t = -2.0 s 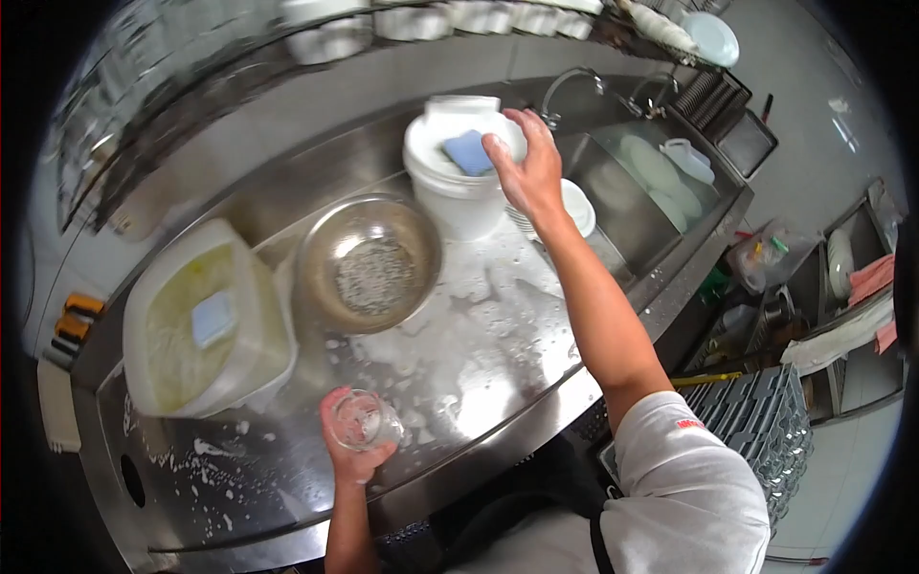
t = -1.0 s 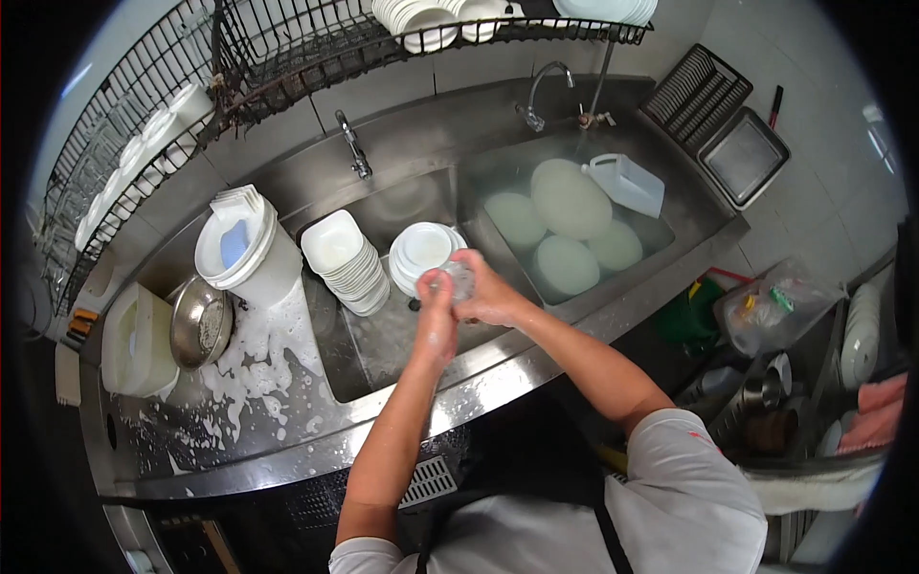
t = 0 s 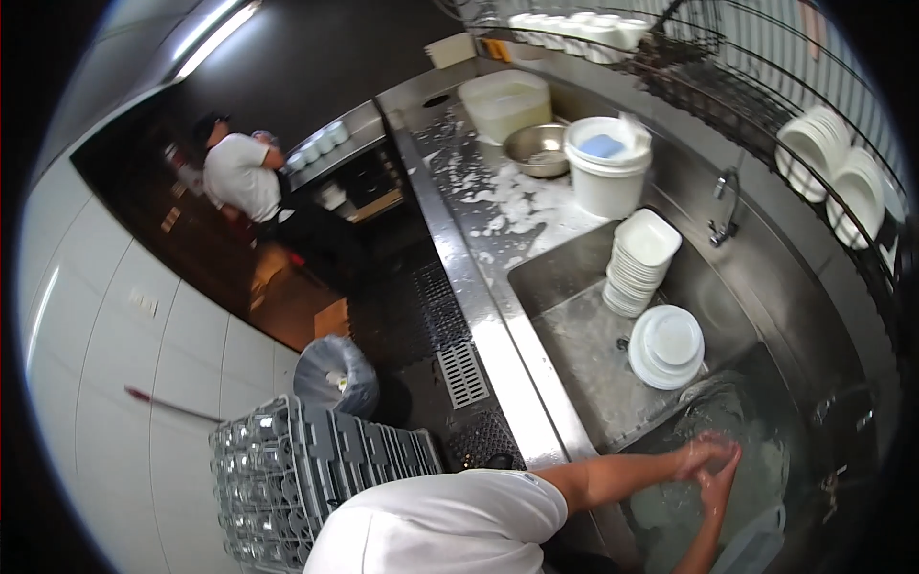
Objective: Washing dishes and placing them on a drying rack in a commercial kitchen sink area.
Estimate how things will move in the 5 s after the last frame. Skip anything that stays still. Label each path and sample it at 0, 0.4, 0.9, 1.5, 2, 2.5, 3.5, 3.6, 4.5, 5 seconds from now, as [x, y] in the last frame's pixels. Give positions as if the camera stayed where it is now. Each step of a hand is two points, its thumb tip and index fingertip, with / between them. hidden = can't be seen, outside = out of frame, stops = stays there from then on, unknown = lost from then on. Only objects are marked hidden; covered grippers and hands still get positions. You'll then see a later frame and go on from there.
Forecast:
clear drinking glass: [711, 453] [706, 447] [705, 383] [710, 452] [726, 425] [699, 469] [321, 355] [301, 365] [235, 429] hidden
left hand: [725, 445]/[721, 444] [714, 423]/[713, 422] [686, 356]/[694, 359] [706, 439]/[701, 438] [738, 421]/[727, 399] [706, 456]/[683, 453] [306, 355]/[314, 351] [277, 369]/[284, 364] [243, 415]/[214, 420] [474, 234]/[452, 218]
right hand: [699, 473]/[733, 443] [690, 460]/[722, 433] [723, 409]/[733, 361] [706, 456]/[730, 428] [725, 432]/[734, 416] [704, 463]/[697, 461] [636, 286]/[643, 283] [619, 278]/[627, 273] [621, 352]/[621, 353] [601, 382]/[608, 381]

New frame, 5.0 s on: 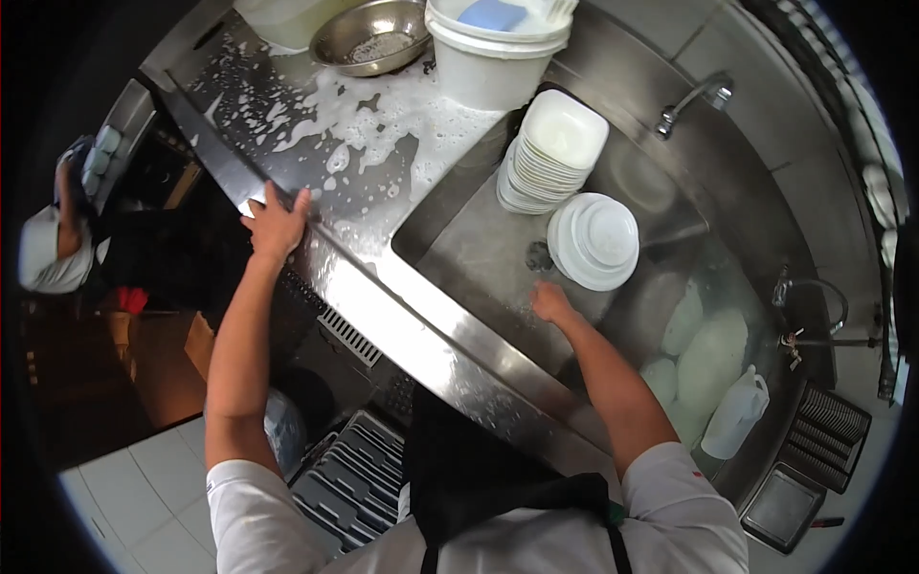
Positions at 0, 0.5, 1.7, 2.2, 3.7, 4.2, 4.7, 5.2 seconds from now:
right hand: [531, 296]/[535, 290] [539, 269]/[543, 266] [539, 266]/[543, 266] [542, 261]/[544, 261] [475, 238]/[472, 234] [532, 292]/[533, 271] [649, 365]/[648, 374] [679, 399]/[690, 393]

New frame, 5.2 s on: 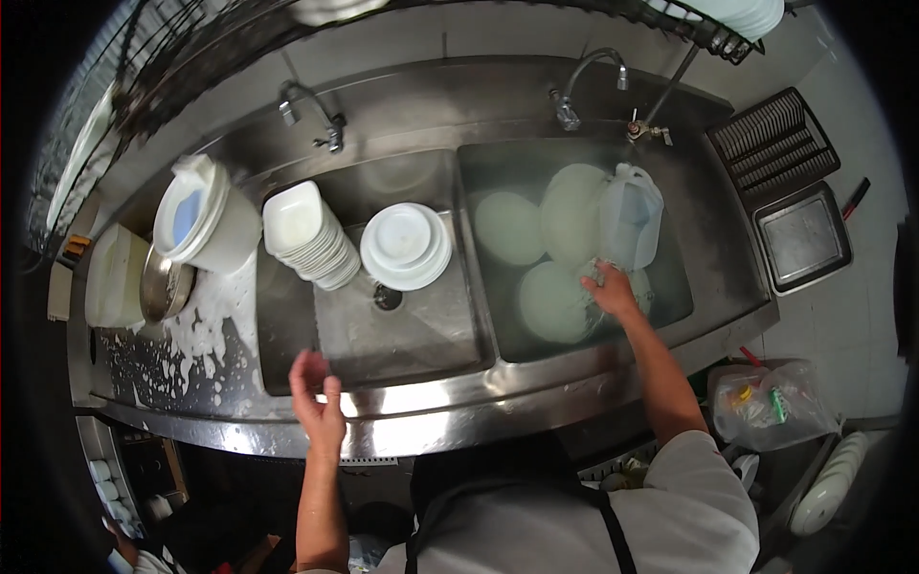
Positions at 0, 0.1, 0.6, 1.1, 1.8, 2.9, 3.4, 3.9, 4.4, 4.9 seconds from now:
white oval plate: [577, 212] [577, 212] [565, 233] [546, 230] [581, 234] [723, 183] [711, 241] [706, 235] [833, 345] [833, 345]
large round white deep plate: hidden hidden hidden hidden hidden [724, 192] [738, 260] [775, 344] [811, 407] hidden
left hand: [334, 375]/[306, 350] [420, 347]/[404, 323] [525, 267]/[522, 248] [493, 255]/[496, 242] [518, 231]/[504, 220] [663, 223]/[673, 225] [668, 218]/[669, 219] [654, 230]/[654, 230] [780, 374]/[809, 373] [838, 487]/[844, 478]
right hand: [584, 280]/[594, 263] [588, 268]/[598, 251] [589, 250]/[592, 248] [583, 253]/[590, 238] [606, 249]/[624, 225] [714, 229]/[727, 214] [744, 287]/[741, 276] [770, 377]/[769, 367] [800, 438]/[798, 428] [801, 550]/[804, 527]

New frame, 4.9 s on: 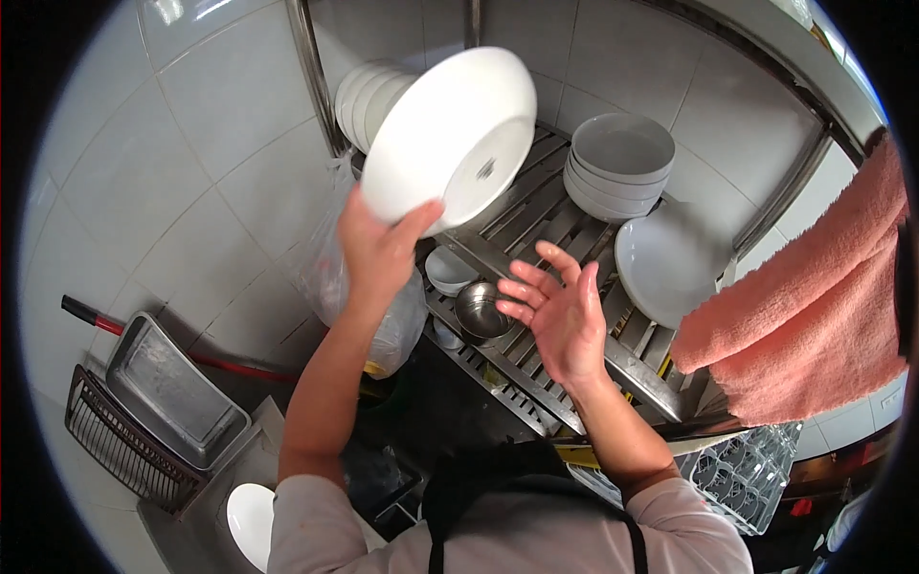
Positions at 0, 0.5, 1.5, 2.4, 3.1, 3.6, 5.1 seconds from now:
large round white deep plate: [451, 139] [480, 153] stops
small white bowl: [623, 149] [623, 149] [622, 151] [472, 75] [465, 89] [461, 98] [457, 37]
small white bowl: [619, 179] [619, 179] [619, 179] [619, 179] [619, 179] [619, 179] [601, 91]
left hand: [436, 206]/[413, 184] [473, 159]/[448, 150] [655, 172]/[634, 174] [472, 34]/[475, 40] [440, 64]/[441, 75] [450, 68]/[442, 73] [604, 88]/[602, 87]
right hand: [602, 265]/[537, 248] [638, 347]/[569, 344] [665, 319]/[588, 315] [655, 248]/[605, 242] [663, 246]/[612, 240] [665, 246]/[615, 239] [657, 229]/[613, 235]

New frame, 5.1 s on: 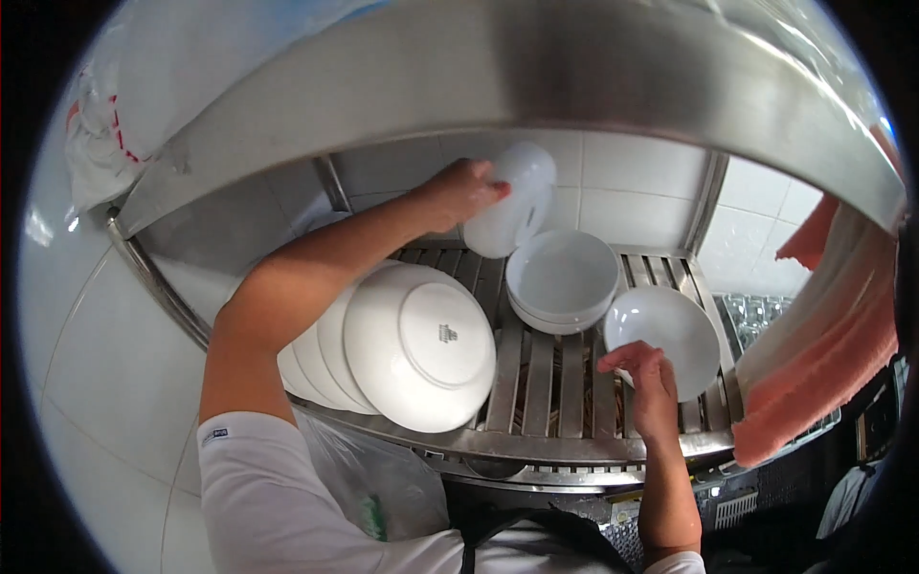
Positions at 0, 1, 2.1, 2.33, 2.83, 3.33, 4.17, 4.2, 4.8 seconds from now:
small white bowl: [510, 199] [363, 253] [360, 237] [367, 234] stops
small white bowl: [563, 274] [563, 274] [563, 274] [564, 274] [572, 276] [475, 211] [393, 241] [391, 241] [384, 239]
left hand: [509, 191]/[502, 186] [352, 224]/[356, 226] [381, 230]/[360, 212] [522, 306]/[512, 282] [559, 287]/[556, 279] [465, 185]/[472, 186] [374, 225]/[378, 228] [372, 227]/[376, 229] [374, 233]/[367, 221]
right hand: [659, 347]/[606, 362] [627, 335]/[583, 349] [653, 351]/[603, 363] [650, 351]/[597, 364] [678, 364]/[616, 377] [647, 356]/[589, 368] [639, 346]/[588, 361] [640, 346]/[590, 361] [660, 357]/[605, 368]

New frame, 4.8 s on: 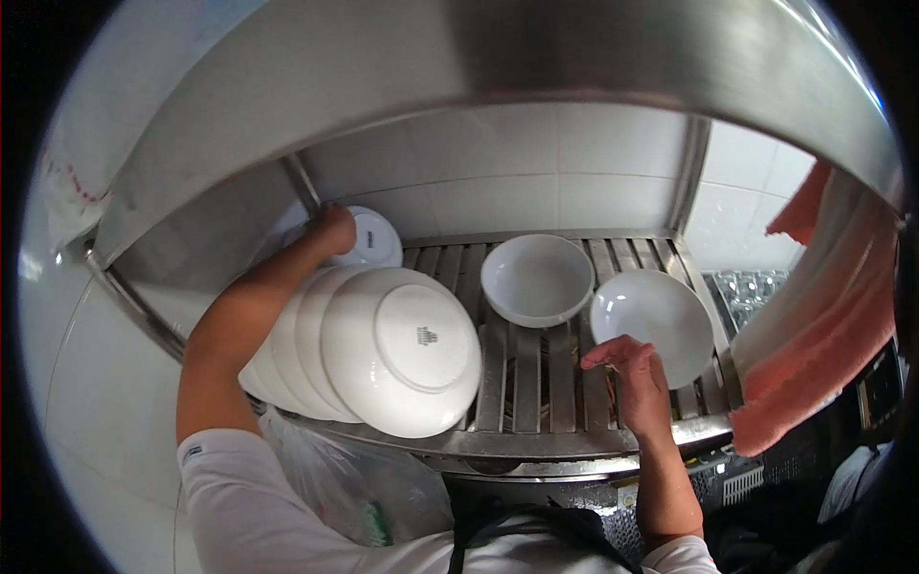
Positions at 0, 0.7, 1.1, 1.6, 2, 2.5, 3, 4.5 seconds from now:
small white bowl: [537, 280] [544, 247] [432, 218] [388, 229] [382, 236] [388, 236] [389, 239] hidden
left hand: [351, 236]/[344, 224] [507, 264]/[506, 250] [421, 213]/[422, 207] [367, 213]/[364, 210] [352, 215]/[352, 215] [359, 212]/[365, 218] [326, 232]/[326, 228] [638, 528]/[641, 522]
right hand: [652, 346]/[595, 359] [688, 370]/[623, 385] [647, 362]/[591, 376] [624, 360]/[574, 375] [633, 366]/[581, 381] [637, 370]/[584, 383] [630, 384]/[579, 396] [789, 560]/[763, 538]

